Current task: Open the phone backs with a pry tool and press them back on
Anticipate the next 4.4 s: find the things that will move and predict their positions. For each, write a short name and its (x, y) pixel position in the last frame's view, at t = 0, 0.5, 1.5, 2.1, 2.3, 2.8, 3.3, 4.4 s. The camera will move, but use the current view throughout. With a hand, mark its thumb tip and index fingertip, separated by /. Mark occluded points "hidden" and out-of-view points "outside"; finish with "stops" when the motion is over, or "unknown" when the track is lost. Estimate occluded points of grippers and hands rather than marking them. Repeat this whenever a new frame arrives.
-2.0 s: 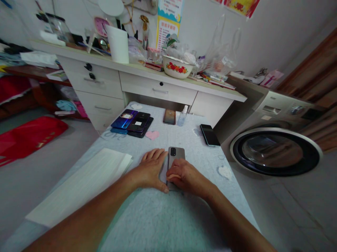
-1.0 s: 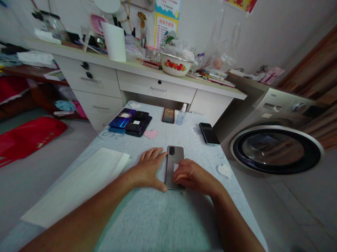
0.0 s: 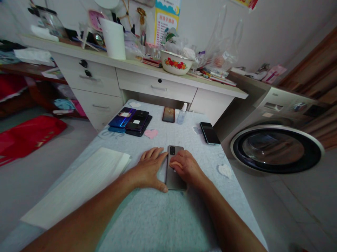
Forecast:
small orange pry tool: (175, 165) (175, 167) (179, 164) (174, 174) (172, 180) (178, 185) (168, 186) (178, 164)
right hand: (172, 164)/(170, 165) (171, 167)/(170, 168) (175, 164)/(174, 165) (169, 176)/(169, 177) (168, 180)/(169, 185) (177, 187)/(177, 194) (166, 189)/(165, 191) (175, 163)/(173, 164)

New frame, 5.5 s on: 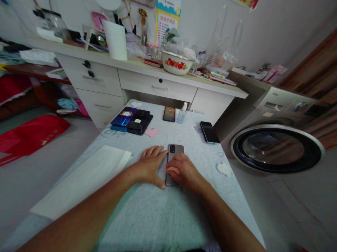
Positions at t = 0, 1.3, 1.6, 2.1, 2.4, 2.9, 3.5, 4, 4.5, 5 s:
small orange pry tool: (172, 169) (182, 180) (180, 181) (175, 182) (185, 184) (172, 185) (184, 183) (189, 174) (187, 160) (189, 169)
right hand: (168, 170)/(167, 171) (182, 183)/(180, 186) (181, 184)/(178, 186) (173, 186)/(171, 186) (186, 187)/(183, 187) (172, 187)/(169, 186) (187, 186)/(183, 185) (189, 177)/(187, 177) (185, 159)/(184, 161) (186, 172)/(184, 173)

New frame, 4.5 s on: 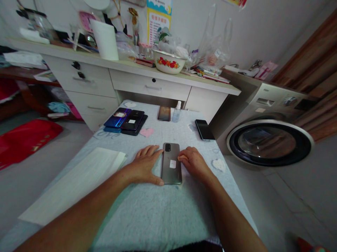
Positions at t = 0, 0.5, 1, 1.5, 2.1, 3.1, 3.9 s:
small orange pry tool: (183, 158) (184, 167) (183, 155) (184, 156) (184, 170) (177, 164) (173, 159)
right hand: (180, 157)/(179, 159) (181, 170)/(179, 171) (179, 155)/(179, 153) (181, 156)/(179, 156) (182, 173)/(180, 174) (176, 165)/(172, 167) (171, 158)/(169, 159)

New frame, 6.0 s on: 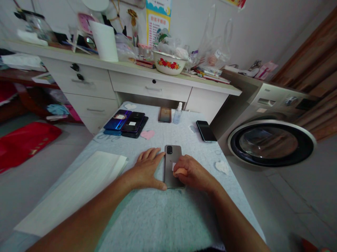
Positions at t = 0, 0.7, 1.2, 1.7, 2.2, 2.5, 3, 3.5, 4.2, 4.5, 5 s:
small orange pry tool: (181, 172) (180, 171) (177, 160) (178, 170) (178, 166) (177, 161) (175, 171) (180, 175) (183, 169) (186, 178) (185, 168)
right hand: (177, 175)/(175, 175) (176, 173)/(175, 176) (175, 160)/(173, 159) (175, 172)/(173, 175) (174, 169)/(173, 170) (173, 161)/(172, 161) (172, 171)/(171, 174) (178, 177)/(178, 182) (180, 172)/(178, 174) (184, 184)/(182, 187) (182, 171)/(181, 172)

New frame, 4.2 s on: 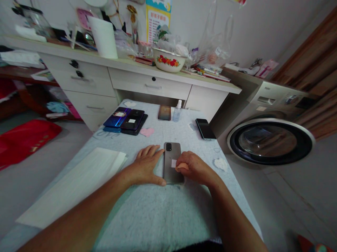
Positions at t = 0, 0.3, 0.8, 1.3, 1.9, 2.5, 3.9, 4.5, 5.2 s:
small orange pry tool: (182, 166) (185, 174) (184, 165) (186, 171) (183, 175) (181, 169) (185, 164) (181, 155) (182, 144)
right hand: (179, 169)/(177, 170) (183, 180)/(181, 183) (181, 168)/(180, 169) (185, 174)/(182, 179) (181, 179)/(181, 185) (178, 172)/(177, 173) (182, 168)/(179, 168) (181, 158)/(178, 160) (178, 145)/(177, 144)

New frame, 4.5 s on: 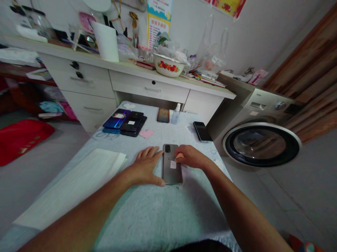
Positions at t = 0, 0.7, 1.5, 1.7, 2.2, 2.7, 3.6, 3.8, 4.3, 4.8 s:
small orange pry tool: (180, 156) (180, 146) (182, 151) (182, 147) (182, 146) (183, 153) (179, 144) (175, 143) stops
right hand: (179, 160)/(176, 161) (177, 147)/(176, 146) (179, 154)/(177, 154) (178, 148)/(177, 148) (178, 147)/(178, 147) (180, 157)/(179, 157) (176, 143)/(175, 144) (173, 144)/(172, 144) stops

